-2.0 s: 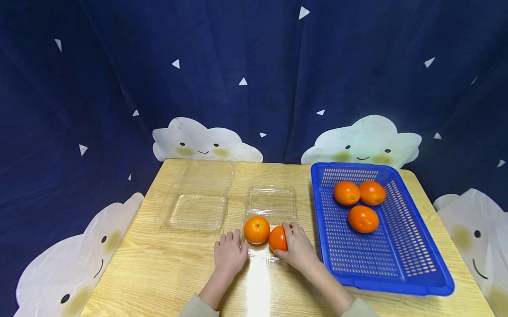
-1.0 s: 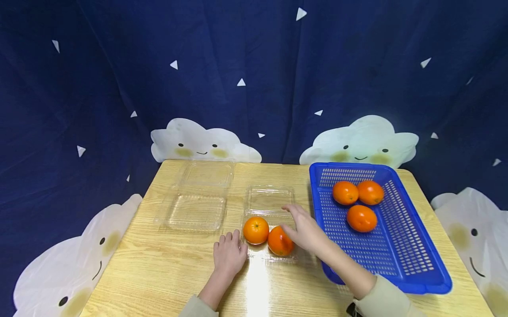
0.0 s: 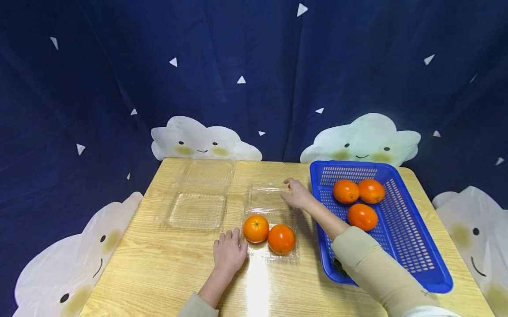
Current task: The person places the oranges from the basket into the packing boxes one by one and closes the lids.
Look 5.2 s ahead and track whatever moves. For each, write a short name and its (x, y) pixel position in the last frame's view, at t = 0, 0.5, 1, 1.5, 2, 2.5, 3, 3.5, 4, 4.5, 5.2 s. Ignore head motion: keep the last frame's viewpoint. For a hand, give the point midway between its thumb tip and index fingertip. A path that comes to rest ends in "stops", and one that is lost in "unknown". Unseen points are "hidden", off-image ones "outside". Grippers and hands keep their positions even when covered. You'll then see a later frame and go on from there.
right hand: (285, 188) (291, 187) (290, 191) (290, 192) (295, 185) (295, 180) (295, 174) (295, 170) (296, 174) (296, 180) (298, 193)

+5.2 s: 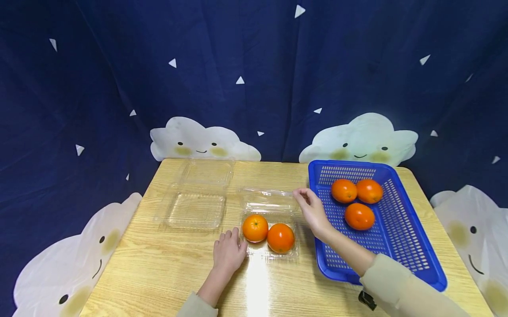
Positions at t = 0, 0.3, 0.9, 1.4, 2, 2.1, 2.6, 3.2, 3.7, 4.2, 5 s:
left hand: (243, 236) (243, 237) (242, 236) (236, 224) (237, 218) (239, 218) (244, 225) (246, 234) (247, 238) (241, 237) (240, 244)
right hand: (296, 192) (296, 199) (295, 214) (294, 223) (293, 230) (292, 232) (291, 239) (292, 247) (293, 252) (295, 245) (296, 257)

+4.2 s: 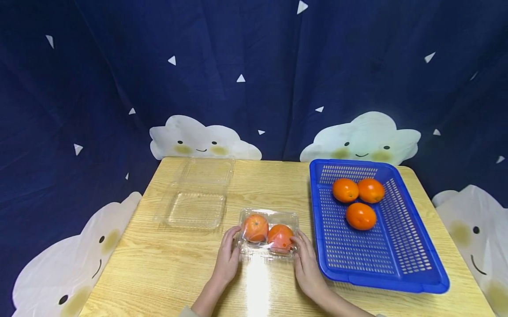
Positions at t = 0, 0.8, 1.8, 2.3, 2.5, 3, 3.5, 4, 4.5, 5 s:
left hand: (242, 237) (240, 244) (240, 252) (241, 253) (241, 253) (242, 252) (240, 244) (244, 240) (254, 244) (255, 239)
right hand: (296, 246) (297, 257) (295, 258) (296, 258) (296, 258) (297, 255) (300, 244) (292, 244) (288, 243) (287, 238)

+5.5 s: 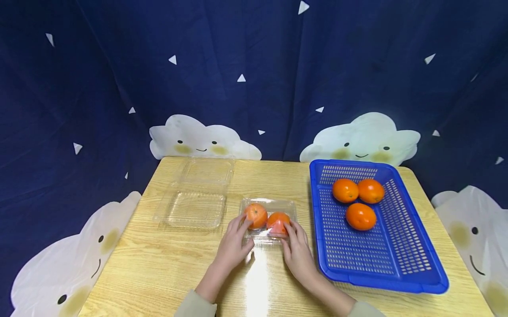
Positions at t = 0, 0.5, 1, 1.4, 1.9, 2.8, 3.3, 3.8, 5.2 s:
clear plastic clamshell box: (268, 222) (267, 213) (267, 205) (267, 197) (268, 193) (270, 183) (270, 179) (270, 176) (271, 174)
orange: (279, 225) (278, 216) (277, 207) (277, 199) (278, 196) (279, 185) (279, 181) (279, 177) (280, 176)
left hand: (255, 230) (254, 220) (254, 210) (256, 202) (257, 198) (260, 188) (261, 183) (262, 179) (261, 178)
right hand: (286, 231) (284, 222) (283, 212) (284, 204) (283, 200) (286, 189) (287, 184) (287, 180) (288, 179)

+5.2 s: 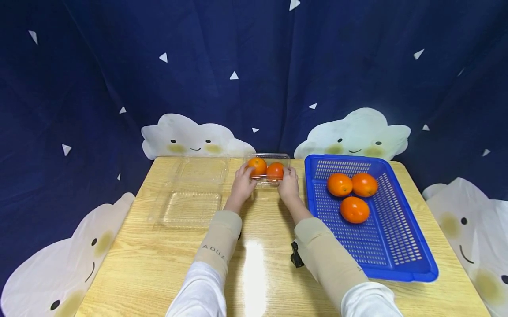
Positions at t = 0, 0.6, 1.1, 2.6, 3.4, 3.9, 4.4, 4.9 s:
left hand: (257, 174) (250, 174) (228, 180) (154, 209) (158, 214) (161, 217) (163, 222) (165, 227)
right hand: (284, 175) (279, 176) (267, 180) (229, 189) (225, 192) (224, 194) (228, 197) (231, 197)

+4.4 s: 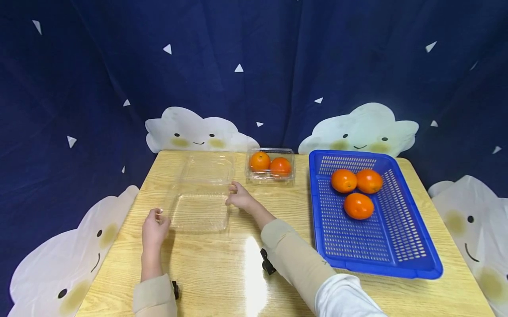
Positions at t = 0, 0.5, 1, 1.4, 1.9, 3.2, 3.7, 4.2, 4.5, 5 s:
clear plastic clamshell box: (202, 194) (204, 196) (205, 198) (205, 197) (205, 194) (221, 193) (228, 193) (238, 191) (244, 191) (250, 190)
left hand: (166, 216) (169, 220) (169, 222) (171, 223) (172, 223) (188, 222) (195, 221) (204, 218) (210, 214) (219, 208)
right hand: (231, 191) (234, 192) (235, 192) (236, 191) (237, 192) (253, 194) (260, 194) (270, 193) (275, 192) (282, 192)

